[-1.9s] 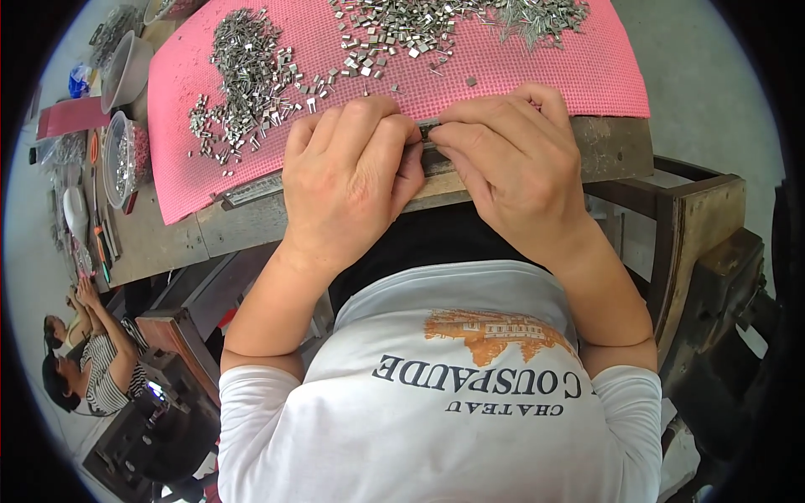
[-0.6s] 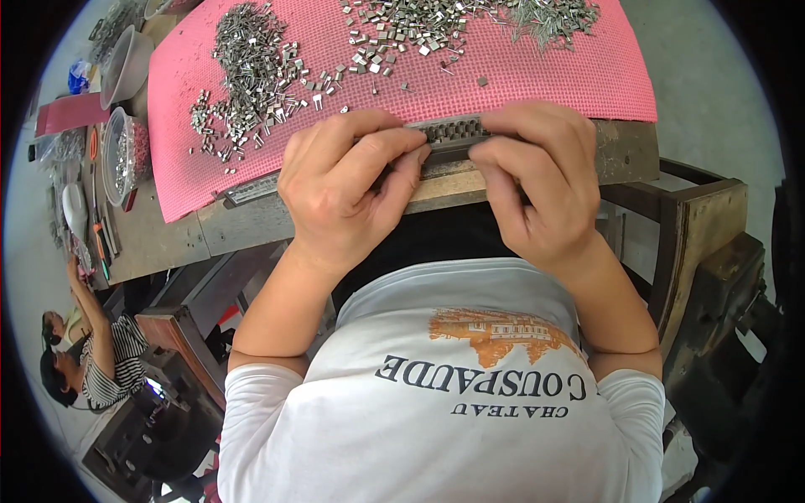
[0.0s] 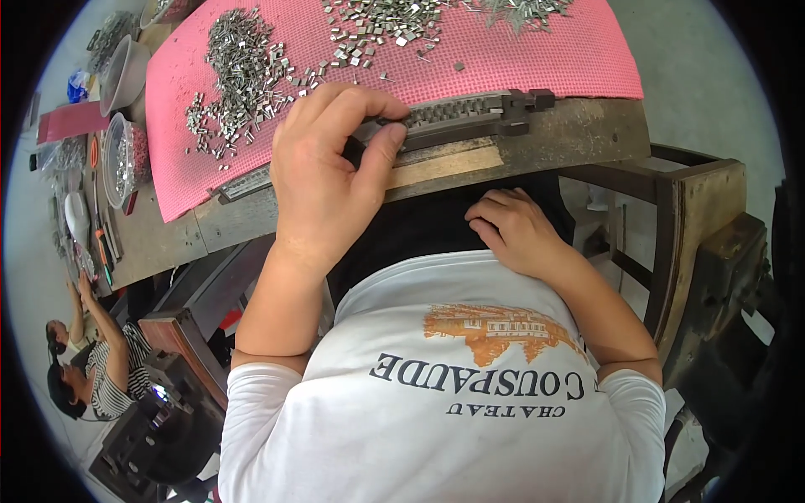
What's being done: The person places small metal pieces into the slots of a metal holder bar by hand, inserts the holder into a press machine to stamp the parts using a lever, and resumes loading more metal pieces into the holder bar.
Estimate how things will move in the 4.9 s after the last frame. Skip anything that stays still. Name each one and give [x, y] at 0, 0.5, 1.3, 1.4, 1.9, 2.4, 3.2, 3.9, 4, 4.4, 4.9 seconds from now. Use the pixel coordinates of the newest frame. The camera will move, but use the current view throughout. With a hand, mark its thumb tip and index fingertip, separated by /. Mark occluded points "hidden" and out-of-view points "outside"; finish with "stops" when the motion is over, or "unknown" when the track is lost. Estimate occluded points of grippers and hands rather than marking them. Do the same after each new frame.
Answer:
small metal piece: hidden hidden hidden hidden hidden [255, 148] [213, 158] [221, 158] stops
left hand: [399, 132]/[396, 122] [387, 133]/[390, 115] [233, 176]/[223, 164] [238, 167]/[231, 151] [251, 161]/[250, 151] [257, 159]/[245, 159] [220, 168]/[212, 163] stops
right hand: [476, 228]/[474, 222] [465, 227]/[463, 207] [406, 263]/[392, 250] [373, 277]/[355, 266] [373, 276]/[354, 264] [383, 264]/[360, 253] [348, 205]/[327, 194] [250, 121]/[242, 118] [249, 124]/[244, 117] [250, 119]/[248, 111] [248, 118]/[250, 109]

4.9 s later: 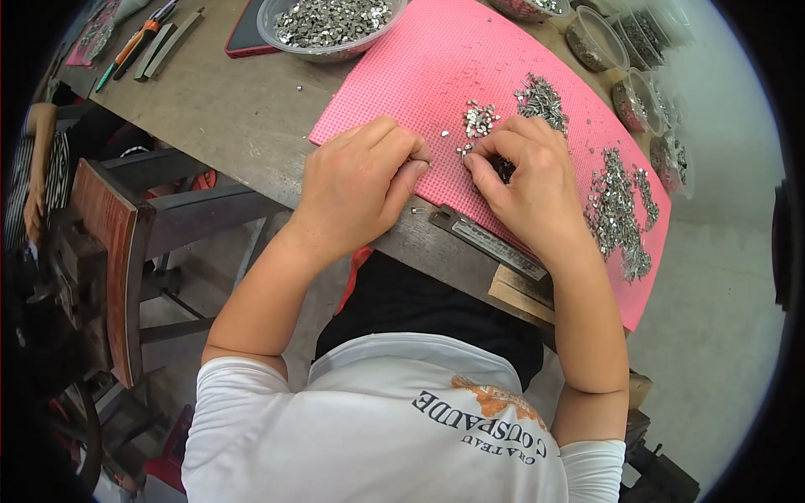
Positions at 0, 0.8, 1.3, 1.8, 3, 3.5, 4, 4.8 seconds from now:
small metal piece: [429, 162] [428, 163] [432, 163] [416, 162] [560, 285] [558, 290] hidden hidden
small metal piece: hidden [473, 152] [475, 152] [542, 203] [565, 289] [564, 291] hidden hidden
left hand: [417, 165]/[414, 156] [421, 163]/[417, 158] [421, 164]/[418, 158] [405, 165]/[402, 157] [544, 286]/[559, 284] [541, 287]/[560, 285] [533, 276]/[549, 271] [530, 281]/[551, 274]
right hand: [476, 163]/[483, 159] [482, 159]/[485, 153] [487, 159]/[486, 151] [549, 208]/[546, 201] [565, 296]/[572, 293] stops

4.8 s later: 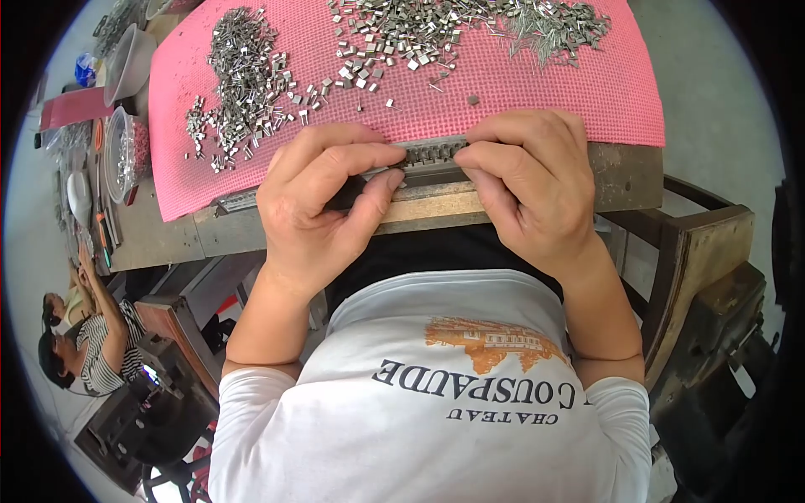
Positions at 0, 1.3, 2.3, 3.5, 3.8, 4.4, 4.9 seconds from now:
slotted metal holder bar: [402, 166] [373, 183] [369, 182] [368, 179] [358, 183] stops
left hand: [387, 177]/[391, 155] [356, 205]/[342, 191] [352, 203]/[345, 195] [342, 194]/[341, 183] [332, 197]/[332, 187] [315, 203]/[316, 186] [321, 198]/[322, 177]
right hand: [474, 165]/[471, 157] [535, 183]/[546, 136] [529, 182]/[539, 137] [525, 176]/[534, 136] [519, 181]/[529, 139] [514, 190]/[530, 134] [507, 179]/[513, 147]

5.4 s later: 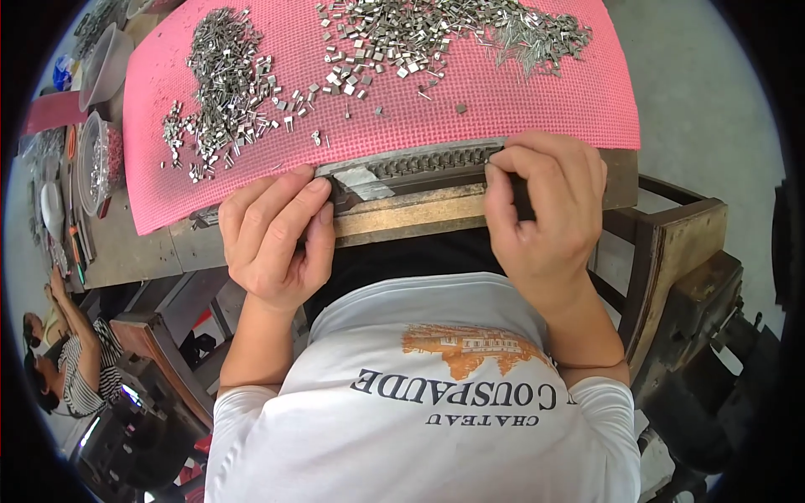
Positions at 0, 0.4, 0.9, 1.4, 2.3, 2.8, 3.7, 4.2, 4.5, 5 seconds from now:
small metal piece: [488, 161] [552, 172] [553, 188] [550, 188] [490, 165] [487, 166] hidden hidden hidden hidden
right hand: [503, 173]/[505, 163] [556, 190]/[565, 158] [563, 197]/[557, 164] [559, 198]/[560, 173] [498, 166]/[502, 160] [505, 166]/[496, 157] [511, 182]/[514, 166] [518, 184]/[525, 164] [511, 171]/[509, 151] [385, 120]/[337, 102]

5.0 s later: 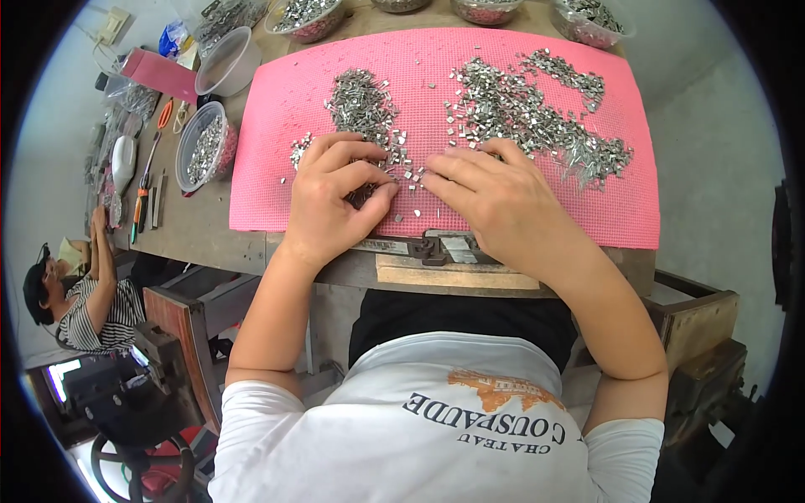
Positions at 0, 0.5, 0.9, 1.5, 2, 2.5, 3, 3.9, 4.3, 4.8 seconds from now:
small metal piece: hidden hidden hidden hidden hidden hidden hidden [494, 189] [491, 190] [496, 228]
left hand: [382, 190]/[381, 182] [399, 180]/[403, 169] [399, 180]/[405, 173] [425, 200]/[430, 189] [425, 206]/[428, 194] [434, 204]/[436, 196] [435, 204]/[438, 198] [448, 203]/[447, 199] [444, 203]/[448, 196] [441, 219]/[441, 206]
right hand: [468, 201]/[437, 178] [522, 226]/[509, 213] [535, 227]/[520, 211] [516, 210]/[508, 192] [497, 199]/[499, 191] [494, 189]/[500, 187] [485, 183]/[491, 181] [504, 196]/[503, 186] [498, 194]/[500, 185] [507, 229]/[506, 223]

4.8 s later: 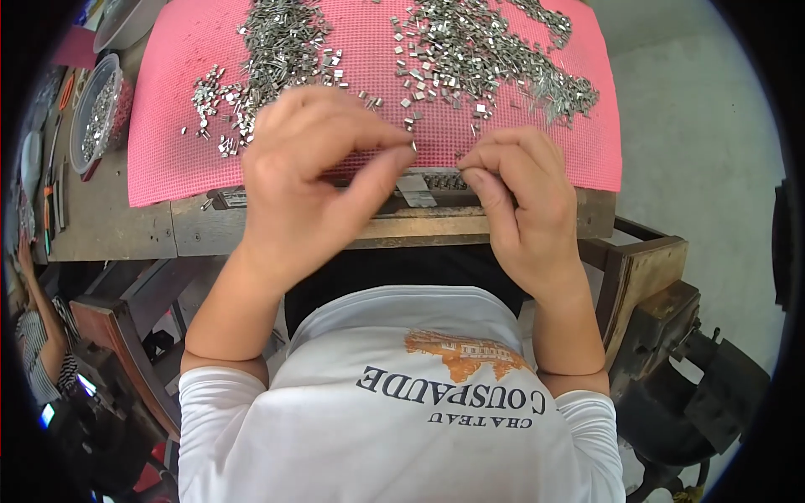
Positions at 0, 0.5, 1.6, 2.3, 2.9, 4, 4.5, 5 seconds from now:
small metal piece: [460, 170] [444, 177] hidden hidden hidden hidden hidden hidden
small metal piece: [414, 146] [437, 177] hidden hidden hidden hidden hidden hidden
small metal piece: hidden hidden hidden hidden hidden [385, 124] [396, 110] [491, 137]
left hand: [393, 161]/[395, 145] [417, 184]/[428, 174] [343, 135]/[363, 120] [368, 102]/[370, 87] [366, 115]/[367, 110] [363, 133]/[362, 117] [369, 122]/[378, 107] [363, 119]/[362, 110]
right hand: [474, 170]/[473, 163] [459, 189]/[456, 168] [456, 193]/[457, 177] [453, 200]/[457, 179] [460, 157]/[459, 140] [404, 106]/[408, 103] [407, 105]/[410, 98] [491, 144]/[499, 135]

